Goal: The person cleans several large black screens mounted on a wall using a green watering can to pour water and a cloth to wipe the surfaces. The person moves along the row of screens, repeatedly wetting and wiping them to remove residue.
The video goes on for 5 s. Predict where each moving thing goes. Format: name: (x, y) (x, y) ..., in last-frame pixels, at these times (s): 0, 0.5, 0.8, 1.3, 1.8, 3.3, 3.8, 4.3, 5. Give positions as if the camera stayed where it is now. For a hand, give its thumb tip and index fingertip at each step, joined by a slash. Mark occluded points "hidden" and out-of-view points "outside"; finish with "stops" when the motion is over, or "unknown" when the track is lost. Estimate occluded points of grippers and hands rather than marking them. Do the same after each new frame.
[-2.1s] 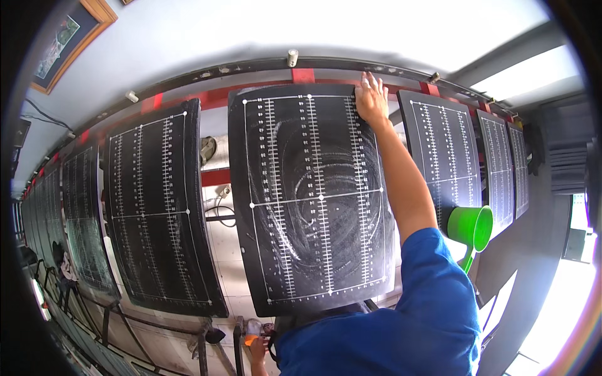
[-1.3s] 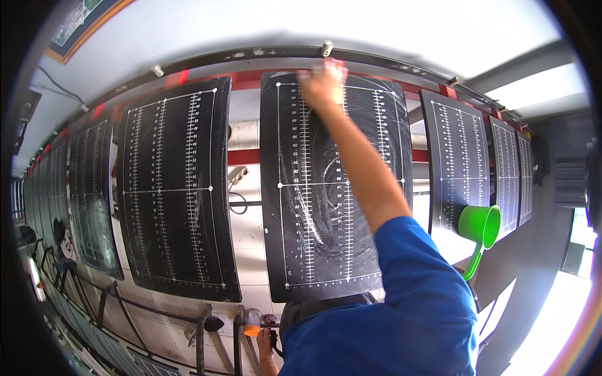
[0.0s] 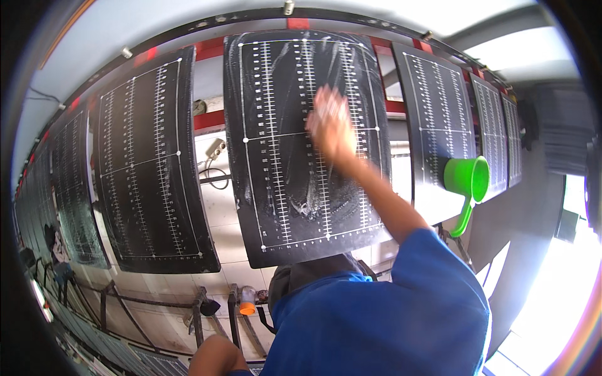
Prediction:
left hand: outside outside outside outside (263, 325)/(272, 315) (248, 302)/(252, 300) (239, 297)/(243, 296) (238, 294)/(243, 293) (232, 287)/(236, 286)
right hand: (310, 116)/(322, 91) (353, 98)/(364, 78) (265, 241)/(270, 212) (380, 213)/(394, 199) (369, 225)/(382, 205) (238, 96)/(248, 69) (248, 131)/(250, 102) (380, 205)/(387, 185) (320, 173)/(334, 153)

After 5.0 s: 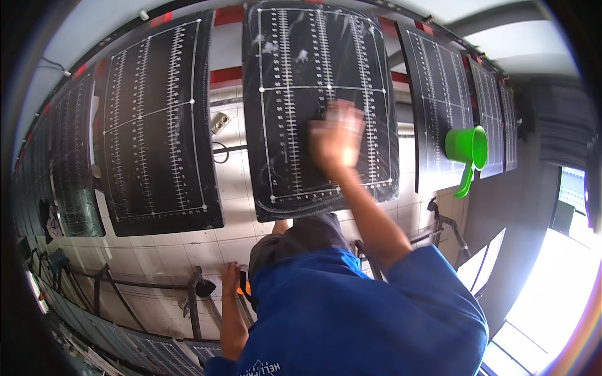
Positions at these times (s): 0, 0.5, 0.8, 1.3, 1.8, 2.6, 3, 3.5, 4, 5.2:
left hand: (233, 261)/(237, 260) (238, 270)/(243, 270) (234, 245)/(239, 244) (253, 259)/(258, 258) (278, 290)/(281, 291) (271, 285)/(273, 285) (255, 265)/(262, 265) (248, 263)/(254, 263) (244, 257)/(249, 257) (247, 258)/(252, 258)
right hand: (324, 130)/(338, 111) (368, 117)/(384, 103) (266, 187)/(265, 153) (237, 105)/(241, 75) (285, 10)/outside (284, 77)/(292, 53) (311, 53)/(321, 35) (313, 75)/(326, 53) (332, 74)/(346, 54) (280, 208)/(273, 180)

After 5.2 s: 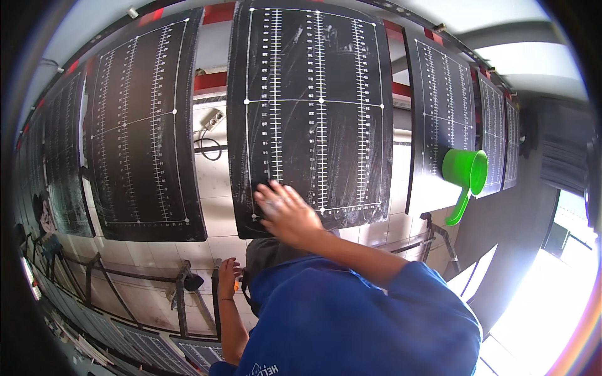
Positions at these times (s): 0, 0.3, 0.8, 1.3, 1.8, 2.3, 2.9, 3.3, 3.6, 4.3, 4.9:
left hand: (231, 260)/(236, 259) (236, 268)/(241, 267) (373, 368)/(396, 354) outside (201, 275)/(208, 274) (229, 276)/(234, 277) (248, 283)/(253, 283) (248, 276)/(253, 275) (255, 291)/(259, 290) (333, 233)/(332, 234) (455, 202)/(449, 195)
right hand: (264, 223)/(259, 194) (293, 97)/(302, 74) (258, 181)/(264, 151) (274, 177)/(286, 151) (254, 210)/(257, 182) (243, 162)/(243, 130) (239, 49)/(253, 23) (222, 98)/(215, 71) (339, 14)/(352, 3) (401, 215)/(387, 210) (485, 171)/(486, 157)

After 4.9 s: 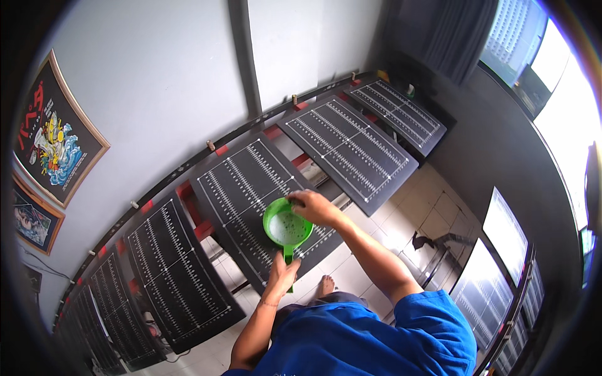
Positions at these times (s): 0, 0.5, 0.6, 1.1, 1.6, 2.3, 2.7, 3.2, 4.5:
green plastic water scoop with handle: (287, 224) (368, 157) (376, 150) (384, 148) stops
left hand: (300, 258)/(294, 257) (374, 190)/(363, 186) (383, 180)/(373, 179) (393, 172)/(380, 177) (338, 274)/(338, 276) (312, 365)/(317, 366) (308, 351)/(313, 350) (296, 334)/(300, 334) (308, 342)/(311, 343)
right hand: (296, 207)/(290, 195) (360, 170)/(360, 169) (368, 161)/(369, 160) (375, 159)/(378, 158) (358, 141)/(353, 143) (271, 181)/(269, 165) (270, 181)/(270, 165) (241, 258)/(230, 245) (277, 166)/(281, 151)

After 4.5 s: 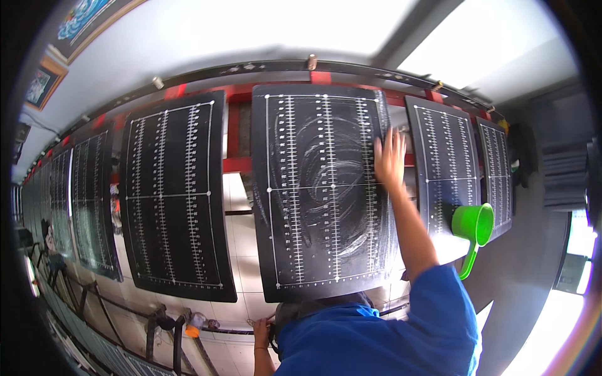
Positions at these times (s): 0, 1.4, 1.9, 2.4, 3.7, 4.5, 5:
right hand: (371, 146)/(386, 131) (301, 255)/(313, 231) (296, 274)/(309, 250) (267, 288)/(273, 261) (333, 208)/(348, 188) (375, 208)/(393, 192) (327, 157)/(346, 136)

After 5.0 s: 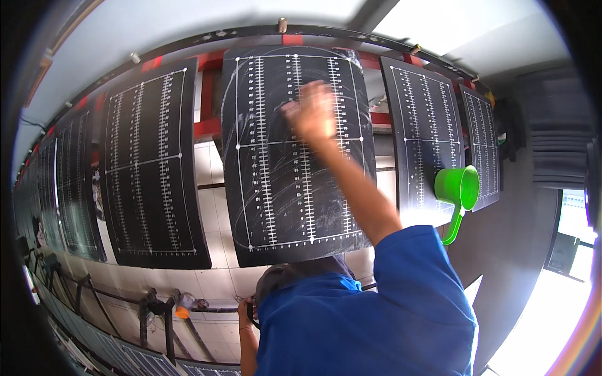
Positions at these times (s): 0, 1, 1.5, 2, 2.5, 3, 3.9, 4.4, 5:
left hand: (249, 298)/(253, 301) (263, 301)/(266, 301) (267, 306)/(273, 306) (275, 308)/(282, 311) (265, 300)/(272, 301) (256, 305)/(260, 306) (256, 297)/(261, 298) (257, 293)/(260, 293) (250, 284)/(254, 285)
right hand: (292, 117)/(309, 94) (297, 121)/(295, 101) (301, 123)/(303, 101) (212, 155)/(211, 127) (254, 89)/(264, 67) (248, 71)/(258, 52) (294, 157)/(300, 129) (313, 209)/(321, 182) (338, 225)/(345, 200)

